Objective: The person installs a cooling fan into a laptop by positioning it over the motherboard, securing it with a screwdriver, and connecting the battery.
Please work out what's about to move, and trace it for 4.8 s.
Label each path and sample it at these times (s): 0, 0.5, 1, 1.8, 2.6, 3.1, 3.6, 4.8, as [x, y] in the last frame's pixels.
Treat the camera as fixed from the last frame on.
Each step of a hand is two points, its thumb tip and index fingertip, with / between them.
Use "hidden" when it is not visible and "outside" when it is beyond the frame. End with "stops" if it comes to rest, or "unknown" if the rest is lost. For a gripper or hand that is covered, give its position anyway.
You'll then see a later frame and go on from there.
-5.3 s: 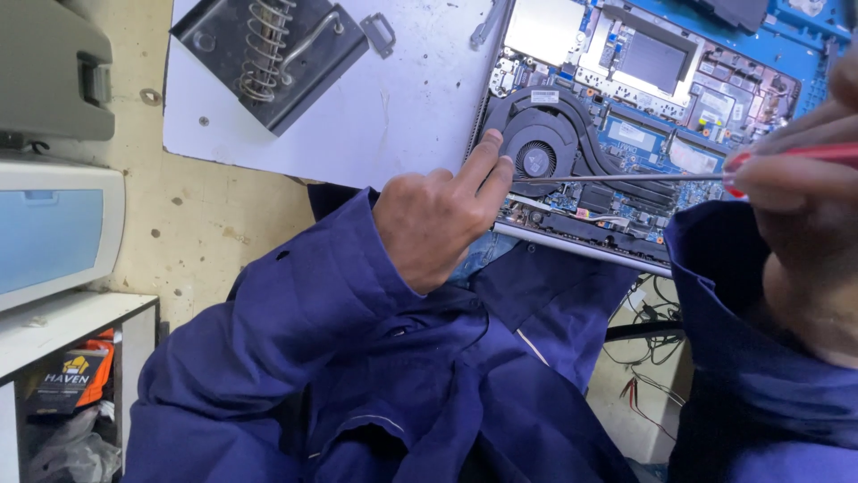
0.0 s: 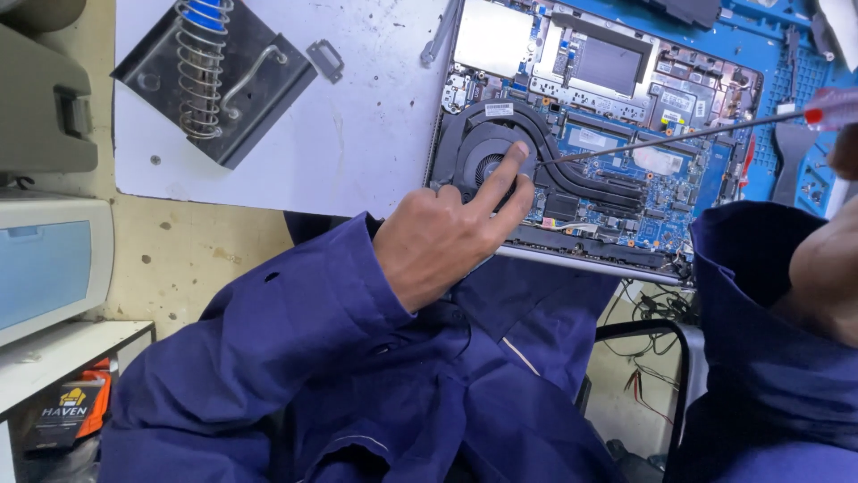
red-handled long screwdriver: hidden [748, 171] [749, 135] hidden [571, 318] [573, 327] [568, 329] [631, 311]
left hand: [464, 195]/[518, 187] [464, 198]/[518, 189] [458, 200]/[515, 189] [458, 221]/[524, 188] [531, 307]/[573, 298] [549, 303]/[626, 284] [563, 310]/[642, 269] [598, 295]/[599, 293]

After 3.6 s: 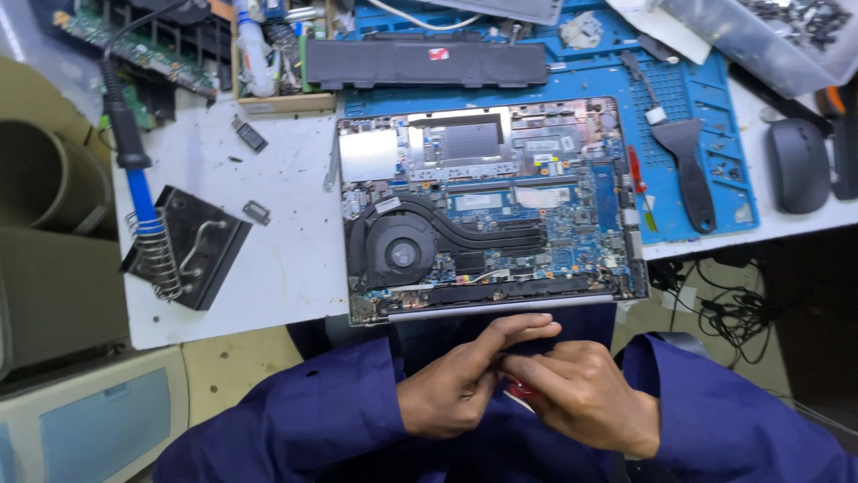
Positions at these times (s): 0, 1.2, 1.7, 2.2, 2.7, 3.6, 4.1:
red-handled long screwdriver: [519, 388] [565, 358] [563, 363] [565, 361] [565, 364] [820, 427] [682, 209]
left hand: [496, 374]/[547, 320] [506, 357]/[507, 355] [506, 358]/[507, 356] [501, 357]/[507, 355] [504, 355]/[504, 353] [494, 358]/[492, 363] [501, 363]/[501, 364]
right hand: [513, 383]/[506, 367] [523, 369]/[524, 363] [520, 368]/[522, 365] [520, 367]/[524, 366] [520, 369]/[522, 364] [719, 351]/[741, 342] [657, 193]/[661, 188]

